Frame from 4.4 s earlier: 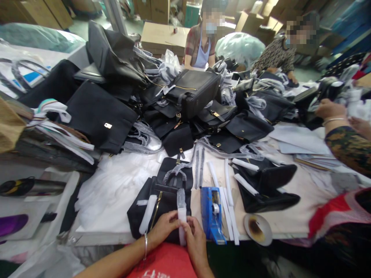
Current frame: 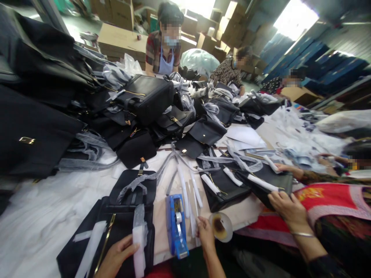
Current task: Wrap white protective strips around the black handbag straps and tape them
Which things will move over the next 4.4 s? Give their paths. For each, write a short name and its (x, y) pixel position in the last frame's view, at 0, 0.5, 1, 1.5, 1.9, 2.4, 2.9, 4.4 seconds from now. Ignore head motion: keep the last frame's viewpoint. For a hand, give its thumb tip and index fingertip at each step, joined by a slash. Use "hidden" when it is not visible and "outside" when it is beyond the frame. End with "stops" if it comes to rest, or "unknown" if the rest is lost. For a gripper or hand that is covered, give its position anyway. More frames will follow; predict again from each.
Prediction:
thin white protective strip: (194, 205) (191, 206) (191, 196) (192, 205) (160, 221) (157, 233) (159, 235) (126, 230)
right hand: (199, 219)/(197, 218) (197, 216)/(198, 222) (197, 205)/(196, 206) (205, 212)/(200, 205) (179, 235)/(172, 237) (183, 238)/(176, 240) (180, 233)/(175, 240) (147, 234)/(142, 237)

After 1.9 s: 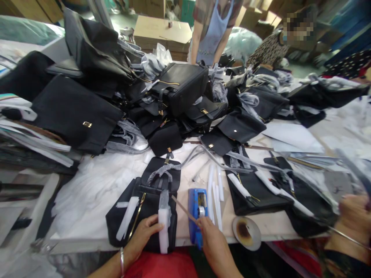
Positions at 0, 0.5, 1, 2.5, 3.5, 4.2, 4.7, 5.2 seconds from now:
thin white protective strip: (185, 211) (182, 220) (183, 222) (156, 210) (154, 212) (154, 216) (154, 217) (155, 220)
left hand: (164, 224)/(170, 215) (164, 223)/(168, 212) (163, 222)/(168, 213) (165, 224)/(169, 217) (163, 223)/(164, 218) (164, 222)/(163, 219) (163, 223)/(162, 223) (165, 188)/(165, 190)
right hand: (204, 229)/(196, 228) (208, 233)/(199, 232) (204, 228)/(198, 232) (172, 218)/(168, 219) (166, 215)/(167, 219) (170, 215)/(166, 220) (170, 216)/(169, 222) (170, 193)/(168, 191)

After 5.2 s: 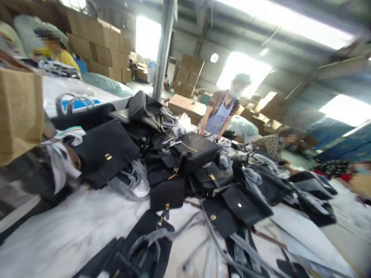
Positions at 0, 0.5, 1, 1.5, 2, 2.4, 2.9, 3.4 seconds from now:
right hand: outside/(153, 274) outside outside outside outside outside stops

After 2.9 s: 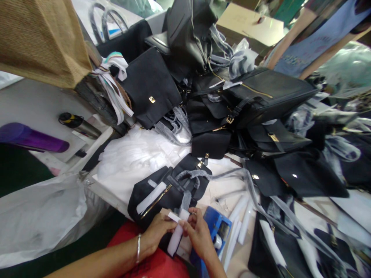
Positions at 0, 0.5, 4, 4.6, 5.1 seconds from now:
white-wrapped folded handbag strap: (180, 225) (181, 226) (188, 225) (189, 223) (189, 227)
thin white protective strip: (174, 218) (174, 215) (189, 225) (188, 225) (187, 230)
right hand: (183, 220)/(189, 213) (183, 220)/(188, 213) (193, 218)/(198, 214) (190, 228)/(195, 217) (186, 241)/(192, 236)

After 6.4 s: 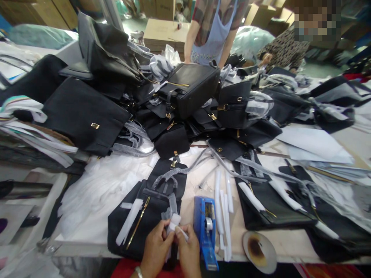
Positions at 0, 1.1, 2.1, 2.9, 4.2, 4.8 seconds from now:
white-wrapped folded handbag strap: (174, 223) (170, 233) (164, 231) (165, 229) (164, 233) (163, 233)
thin white protective strip: (180, 231) (179, 231) (169, 228) (169, 229) (167, 230) (166, 230)
left hand: (173, 230)/(172, 224) (175, 233)/(173, 224) (170, 227)/(170, 222) (172, 231)/(167, 223) (167, 228)/(168, 221) (165, 227)/(168, 219)
right hand: (179, 229)/(178, 235) (176, 229)/(179, 236) (176, 228)/(169, 232) unknown

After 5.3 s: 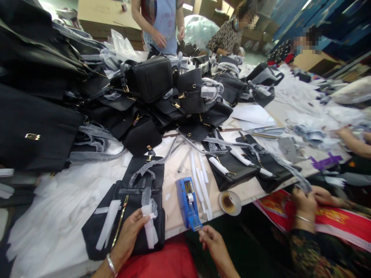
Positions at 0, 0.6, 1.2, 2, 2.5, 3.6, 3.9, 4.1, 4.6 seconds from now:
piece of clear tape: (199, 229) (194, 235) (148, 216) (146, 216) (146, 217) hidden hidden hidden hidden
right hand: (201, 230)/(203, 238) (193, 241)/(194, 247) (154, 215)/(148, 219) (153, 218)/(147, 212) (154, 216)/(150, 212) (156, 214)/(151, 210) (158, 214)/(152, 208) (159, 216)/(155, 209) (158, 216)/(155, 216)

